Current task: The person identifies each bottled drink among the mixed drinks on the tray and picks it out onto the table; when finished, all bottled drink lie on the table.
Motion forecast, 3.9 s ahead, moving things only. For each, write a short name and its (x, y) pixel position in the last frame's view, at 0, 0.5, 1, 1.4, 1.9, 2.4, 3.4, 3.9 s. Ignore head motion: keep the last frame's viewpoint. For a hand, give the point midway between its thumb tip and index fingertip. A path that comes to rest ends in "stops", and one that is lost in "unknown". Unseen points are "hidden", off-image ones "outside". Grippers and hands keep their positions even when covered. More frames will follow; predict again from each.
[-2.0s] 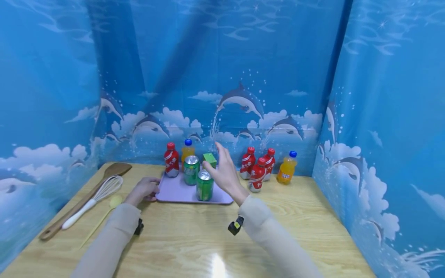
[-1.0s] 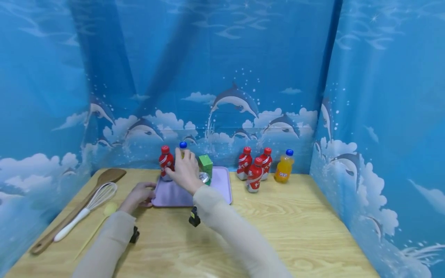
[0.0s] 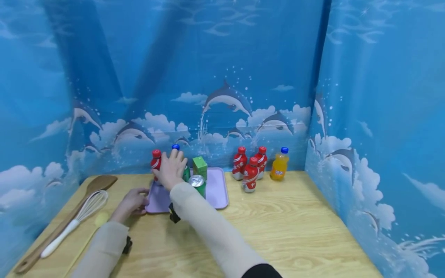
red drink bottle with red cap: (156, 166) (156, 168) (154, 168) (152, 158) (156, 154) (169, 147) (242, 152) (269, 160)
right hand: (156, 162) (155, 164) (152, 166) (150, 156) (153, 148) (168, 139) (243, 142) (272, 151)

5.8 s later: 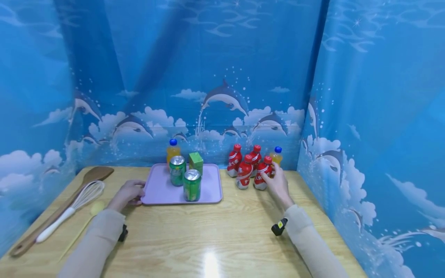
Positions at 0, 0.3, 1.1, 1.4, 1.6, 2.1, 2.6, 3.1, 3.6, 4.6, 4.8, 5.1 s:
orange soda bottle with blue cap: (173, 153) (173, 153) (173, 153) (173, 153) (173, 153) (173, 153) (173, 153) (172, 153) (171, 152) (188, 139) (195, 140) (209, 147)
right hand: (267, 166) (263, 158) (196, 145) (184, 145) (177, 145) (173, 145) (171, 149) (171, 154) (170, 150) (188, 128) (196, 129) (210, 135)

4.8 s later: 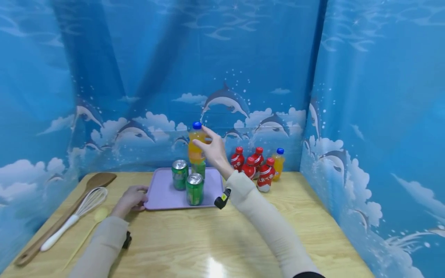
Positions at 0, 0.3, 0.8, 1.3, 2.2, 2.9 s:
orange soda bottle with blue cap: (197, 144) (211, 150) (252, 157) (285, 166) (287, 177) (286, 177)
right hand: (197, 132) (211, 139) (253, 144) (287, 155) (291, 166) (292, 168)

